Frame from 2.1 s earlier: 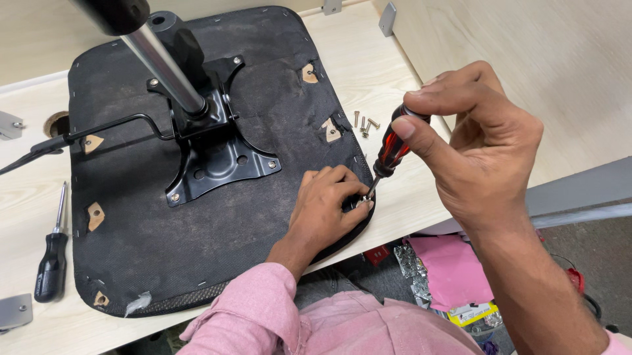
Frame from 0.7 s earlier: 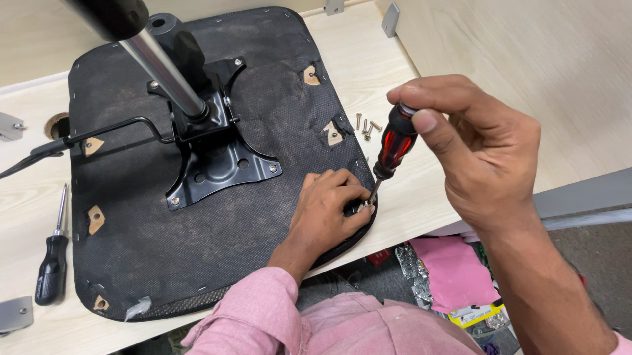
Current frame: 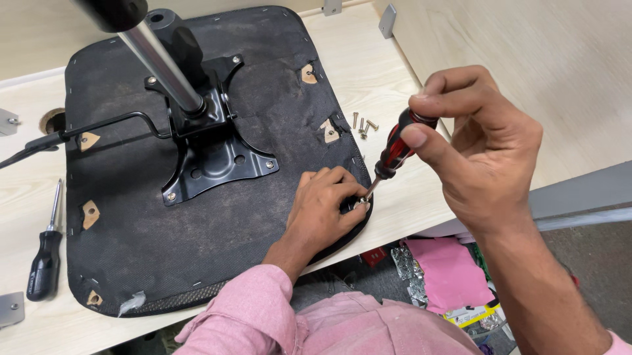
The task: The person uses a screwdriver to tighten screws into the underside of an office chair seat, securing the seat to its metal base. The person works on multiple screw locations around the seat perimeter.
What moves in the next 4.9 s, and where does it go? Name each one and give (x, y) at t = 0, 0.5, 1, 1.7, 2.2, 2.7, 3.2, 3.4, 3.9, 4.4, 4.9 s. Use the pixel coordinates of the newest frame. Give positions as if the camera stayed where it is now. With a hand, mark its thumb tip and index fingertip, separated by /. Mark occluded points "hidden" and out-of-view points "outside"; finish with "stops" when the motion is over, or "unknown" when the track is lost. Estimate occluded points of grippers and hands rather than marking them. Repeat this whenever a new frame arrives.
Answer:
red and black screwdriver: (397, 149) (388, 154) (393, 154) (383, 145) (391, 144) (381, 152) (393, 154) (392, 149) (389, 148) (391, 152) (396, 151)
right hand: (405, 126)/(414, 107) (390, 137)/(398, 111) (395, 136)/(401, 103) (408, 129)/(395, 104) (414, 138)/(403, 108) (398, 139)/(386, 111) (398, 142)/(404, 113) (422, 129)/(406, 109) (426, 125)/(409, 105) (419, 128)/(414, 113) (428, 131)/(417, 113)

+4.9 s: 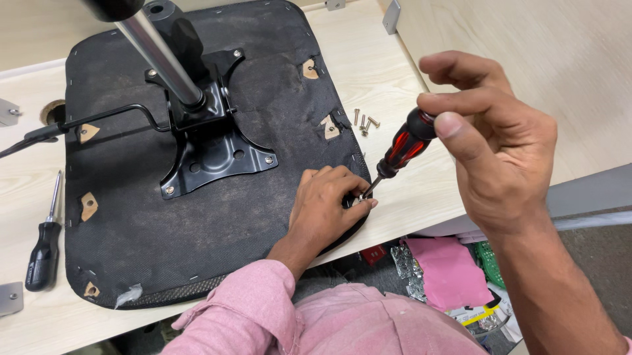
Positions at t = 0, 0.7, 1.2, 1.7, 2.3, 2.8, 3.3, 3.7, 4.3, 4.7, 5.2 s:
red and black screwdriver: (404, 147) (392, 146) (402, 148) (392, 152) (399, 148) (402, 150) (387, 140) (387, 153) (379, 157) (389, 146) (395, 160)
left hand: (375, 204)/(365, 194) (373, 205)/(363, 195) (373, 206)/(363, 195) (374, 206)/(365, 196) (371, 206)/(361, 196) (370, 206)/(363, 198) (372, 208)/(366, 197) (368, 207)/(367, 196) (362, 209)/(364, 195) (370, 215)/(368, 195) (378, 210)/(363, 202)
right hand: (437, 127)/(427, 108) (406, 126)/(409, 105) (417, 126)/(426, 102) (403, 130)/(411, 110) (409, 127)/(423, 109) (414, 125)/(426, 109) (406, 119)/(400, 96) (388, 135)/(398, 116) (377, 144)/(392, 121) (395, 126)/(387, 105) (400, 146)/(391, 121)

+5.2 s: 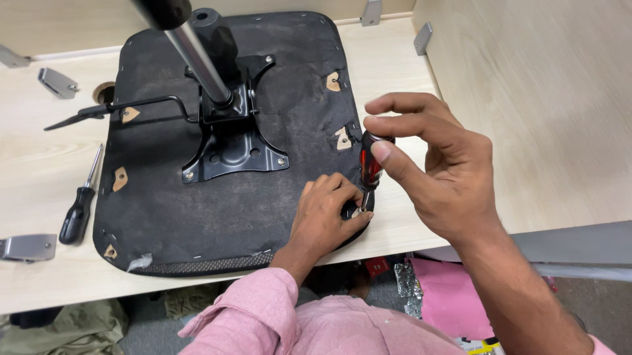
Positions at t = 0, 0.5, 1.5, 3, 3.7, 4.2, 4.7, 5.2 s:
red and black screwdriver: (371, 165) (374, 171) (389, 172) (368, 175) (375, 185) (366, 189) (372, 186) (369, 182)
right hand: (377, 152)/(372, 129) (371, 150)/(365, 125) (406, 153)/(395, 138) (391, 168)/(386, 150) (374, 166)/(391, 158) (360, 168)/(372, 162) (365, 166)/(379, 149) (368, 163)/(379, 150)

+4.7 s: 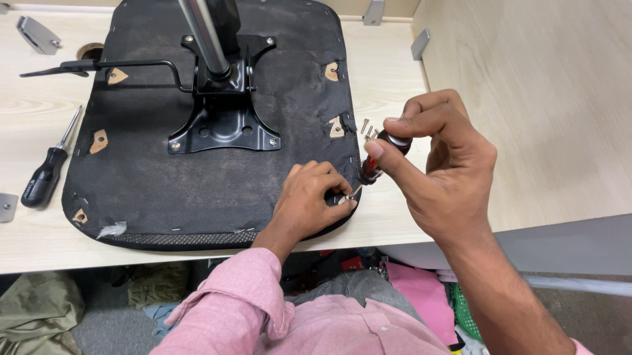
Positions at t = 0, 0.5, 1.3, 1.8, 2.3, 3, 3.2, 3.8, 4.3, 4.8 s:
red and black screwdriver: (374, 164) (372, 159) (369, 154) (372, 164) (370, 162) (362, 161) (360, 162) (360, 158) (369, 160) (369, 162)
left hand: (352, 206)/(345, 197) (352, 204)/(345, 195) (351, 205)/(345, 196) (352, 205)/(346, 195) (352, 205)/(346, 196) (351, 204)/(345, 196) (348, 204)/(343, 199) (361, 215)/(348, 200) (364, 198)/(349, 200) (363, 200)/(352, 188)
right hand: (370, 143)/(385, 127) (373, 139)/(386, 127) (378, 137)/(384, 126) (374, 140)/(389, 136) (374, 134)/(383, 130) (361, 149)/(366, 131) (358, 151)/(361, 126) (368, 143)/(364, 117) (368, 144)/(369, 122) (366, 157)/(363, 115)

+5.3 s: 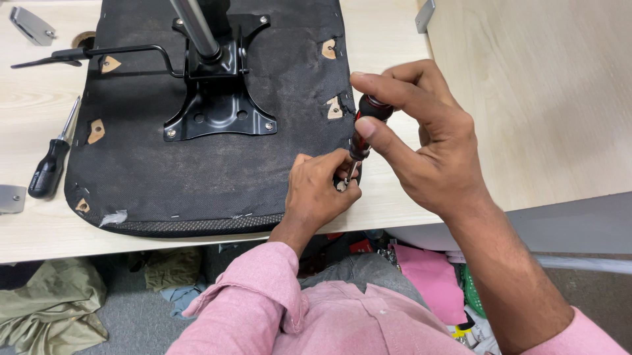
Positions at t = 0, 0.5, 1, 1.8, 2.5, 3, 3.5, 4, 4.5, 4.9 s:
red and black screwdriver: (363, 135) (373, 132) (372, 136) (373, 131) (361, 138) (355, 142) (360, 127) (347, 129) (354, 130) (359, 133)
right hand: (357, 121)/(355, 82) (367, 107)/(370, 82) (370, 109)/(371, 89) (377, 113)/(381, 90) (354, 121)/(355, 94) (345, 126)/(351, 92) (364, 112)/(365, 82) (360, 114)/(353, 96) (371, 121)/(360, 100) (376, 122)/(365, 102)

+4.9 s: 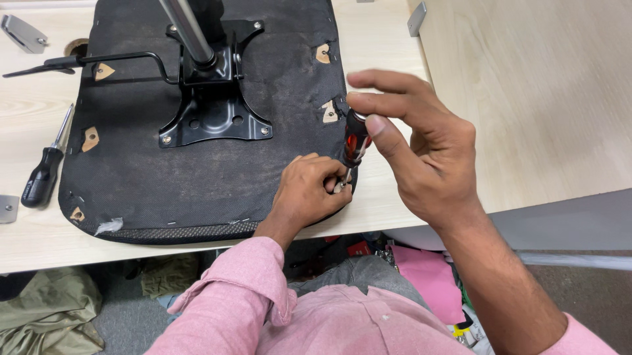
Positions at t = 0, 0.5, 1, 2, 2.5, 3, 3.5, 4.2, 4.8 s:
red and black screwdriver: (357, 141) (360, 137) (355, 137) (360, 130) (369, 135) (360, 140) stops
right hand: (373, 130)/(362, 110) (373, 121)/(365, 104) (369, 127)/(362, 106) (377, 118)/(370, 87) (389, 121)/(383, 99) (380, 124)/(368, 102) (375, 130)/(371, 99) (371, 133)/(366, 102) (371, 127)/(362, 106)

